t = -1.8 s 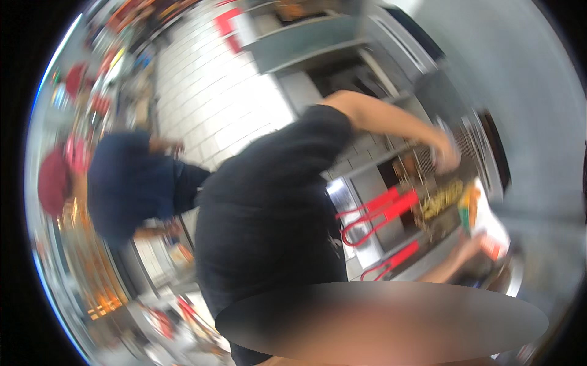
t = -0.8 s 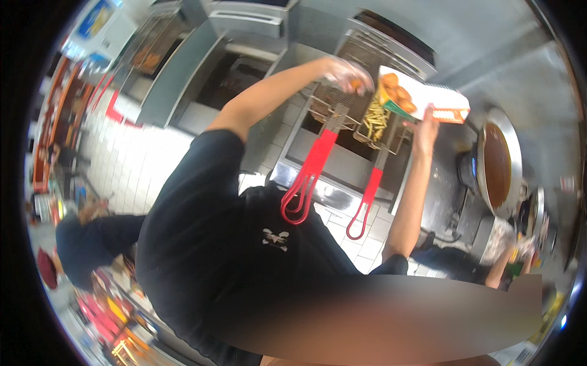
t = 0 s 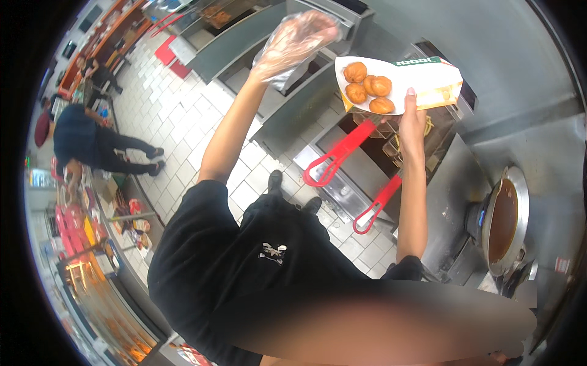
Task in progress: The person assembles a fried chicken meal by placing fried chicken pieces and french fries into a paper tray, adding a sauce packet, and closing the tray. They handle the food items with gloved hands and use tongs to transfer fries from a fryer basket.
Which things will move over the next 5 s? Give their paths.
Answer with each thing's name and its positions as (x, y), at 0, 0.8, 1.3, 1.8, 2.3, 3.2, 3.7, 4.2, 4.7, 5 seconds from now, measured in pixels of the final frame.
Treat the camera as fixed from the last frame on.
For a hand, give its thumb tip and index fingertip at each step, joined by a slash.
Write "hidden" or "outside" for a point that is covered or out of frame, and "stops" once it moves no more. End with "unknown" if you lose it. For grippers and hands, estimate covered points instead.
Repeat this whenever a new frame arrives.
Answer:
paper clamshell box for fried chicken balls: (396, 85) (126, 115) (144, 113) (134, 123) (121, 155) (94, 195) (87, 203) hidden hidden hidden
fried chicken ball: (381, 86) (127, 124) (144, 124) (133, 130) (120, 159) (94, 199) (86, 205) hidden hidden hidden
left hand: (337, 37)/(331, 29) (157, 188)/(167, 181) (150, 169)/(163, 162) (128, 149)/(136, 144) (115, 175)/(120, 170) (90, 212)/(95, 211) (82, 212)/(88, 215) unknown
right hand: (411, 88)/(397, 87) (125, 108)/(129, 110) (144, 110)/(148, 112) (135, 118)/(140, 124) (119, 151)/(124, 151) (90, 160)/(92, 161) (65, 172)/(65, 173) (68, 191)/(69, 188) (55, 174)/(55, 179) (60, 172)/(63, 180)

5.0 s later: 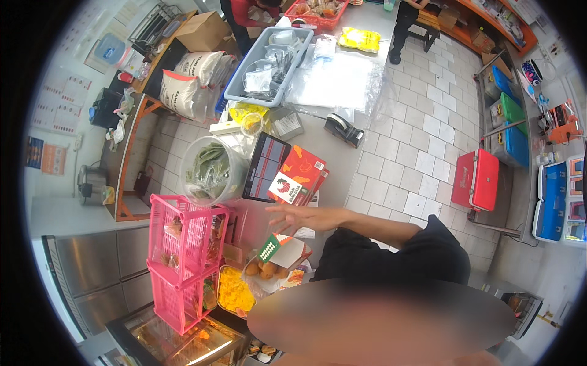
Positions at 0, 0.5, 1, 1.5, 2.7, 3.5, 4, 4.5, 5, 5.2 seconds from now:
paper clamshell box for fried chicken balls: hidden (291, 294) (287, 311) (288, 313) (272, 294) (317, 315) (329, 325) (312, 294) (294, 293) (291, 296)
fried chicken ball: hidden (285, 303) (284, 314) (289, 312) (272, 300) (310, 317) (320, 328) (305, 293) (288, 289) (287, 293)
right hand: (286, 219)/(267, 213) (291, 277)/(277, 279) (300, 290)/(284, 294) (308, 307)/(279, 287) (206, 139)/(207, 131) (322, 319)/(303, 306) (330, 320)/(315, 312) (319, 295)/(307, 283) (306, 289)/(300, 278) (318, 305)/(313, 296)

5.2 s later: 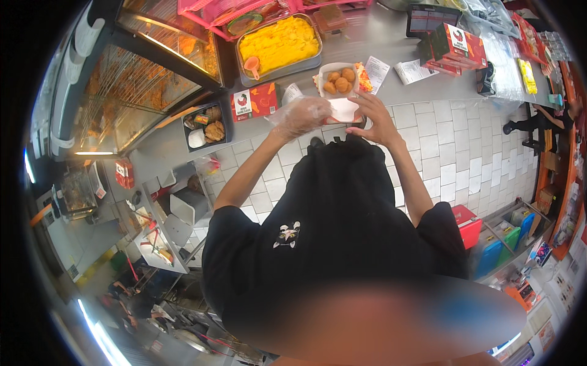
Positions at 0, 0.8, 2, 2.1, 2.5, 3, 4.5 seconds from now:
paper clamshell box for fried chicken balls: (340, 91) (330, 83) (345, 83) (345, 84) (358, 79) (397, 98) (417, 87)
long paper receipt: (414, 71) (414, 71) (414, 71) (414, 71) (414, 71) hidden (399, 84)
left hand: (327, 120)/(329, 112) (321, 65)/(322, 70) (347, 64)/(339, 62) (348, 64)/(339, 62) (366, 60)/(355, 54) (409, 91)/(402, 75) (394, 92)/(387, 87)
right hand: (350, 127)/(358, 115) (343, 61)/(346, 71) (484, 84)/(482, 87) (485, 87)/(483, 88) (483, 97)/(479, 99) (436, 90)/(435, 95) (431, 79)/(422, 82)

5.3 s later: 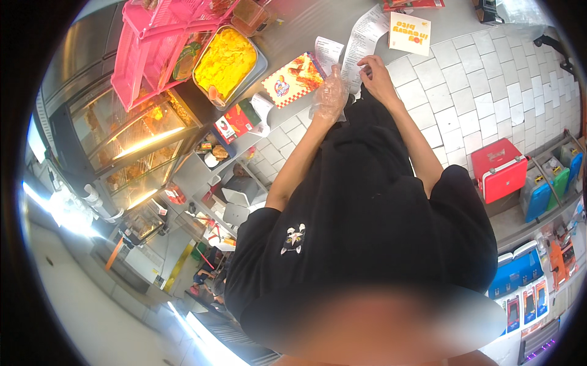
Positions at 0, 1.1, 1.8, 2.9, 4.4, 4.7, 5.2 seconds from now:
paper clamshell box for fried chicken balls: (410, 34) (410, 34) (439, 31) hidden hidden hidden hidden
long paper receipt: (360, 48) (361, 45) (369, 35) hidden hidden hidden hidden
paper clamshell box for fries: hidden hidden hidden hidden (244, 238) (256, 241) (277, 252)
metal tongs with red handle: hidden hidden hidden hidden (211, 218) (207, 215) (193, 205)
left hand: (346, 81)/(338, 70) (344, 88)/(347, 82) (343, 81)/(339, 72) (274, 205)/(280, 196) (246, 237)/(249, 234) (262, 244)/(263, 243) (280, 255)/(282, 254)
right hand: (360, 72)/(359, 64) (365, 64)/(365, 55) (423, 43)/(458, 32) (296, 197)/(290, 194) (221, 218)/(214, 214) (209, 215)/(203, 210) (197, 204)/(195, 200)

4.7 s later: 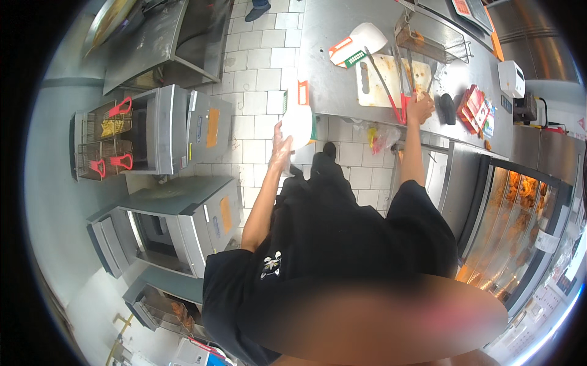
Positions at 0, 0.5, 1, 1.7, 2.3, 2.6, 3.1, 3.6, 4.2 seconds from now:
paper clamshell box for fries: (298, 116) (248, 137) (181, 203) (141, 94) (112, 141) (85, 165) (82, 163) (81, 176) (80, 171)
metal tongs with red handle: (411, 82) (442, 97) (226, 28) (103, 98) (98, 121) (105, 118) (64, 127) (96, 110) (111, 113)
bunch of french fries: hidden hidden (110, 126) (110, 126) (110, 126) (109, 124) (61, 148) (79, 158) (76, 154)
left hand: (291, 137)/(282, 123) (246, 153)/(238, 143) (188, 205)/(182, 196) (149, 119)/(143, 119) (120, 143)/(124, 149) (89, 164)/(93, 175) (83, 165)/(85, 173) (83, 178)/(88, 183) (82, 175)/(84, 179)
right hand: (411, 93)/(423, 94) (435, 102)/(438, 102) (239, 53)/(239, 37) (101, 105)/(97, 108) (96, 118)/(97, 125) (97, 113)/(97, 117) (57, 111)/(56, 114) (92, 110)/(91, 104) (110, 115)/(111, 110)

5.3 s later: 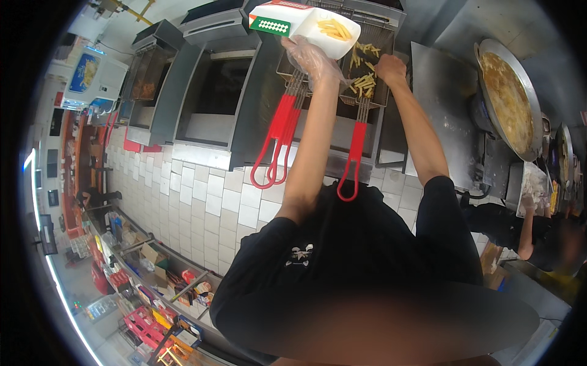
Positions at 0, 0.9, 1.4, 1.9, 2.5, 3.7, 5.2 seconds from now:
paper clamshell box for fries: (305, 27) (303, 29) (319, 22) (305, 23) (299, 27) (295, 32) (312, 23)
metal tongs with red handle: (379, 70) (378, 75) (406, 28) (411, 24) (381, 59) (399, 10) (422, 29)
bunch of french fries: (335, 30) (333, 31) (341, 33) (330, 28) (323, 38) (323, 38) (334, 36)
left hand: (295, 37)/(287, 34) (294, 39)/(285, 35) (314, 28)/(305, 20) (305, 24)/(301, 19) (286, 38)/(286, 30) (291, 43)/(289, 39) (307, 35)/(300, 27)
right hand: (383, 66)/(384, 67) (381, 73)/(383, 73) (426, 43)/(433, 46) (440, 42)/(443, 28) (392, 65)/(387, 56) (427, 18)/(433, 15) (433, 32)/(437, 37)

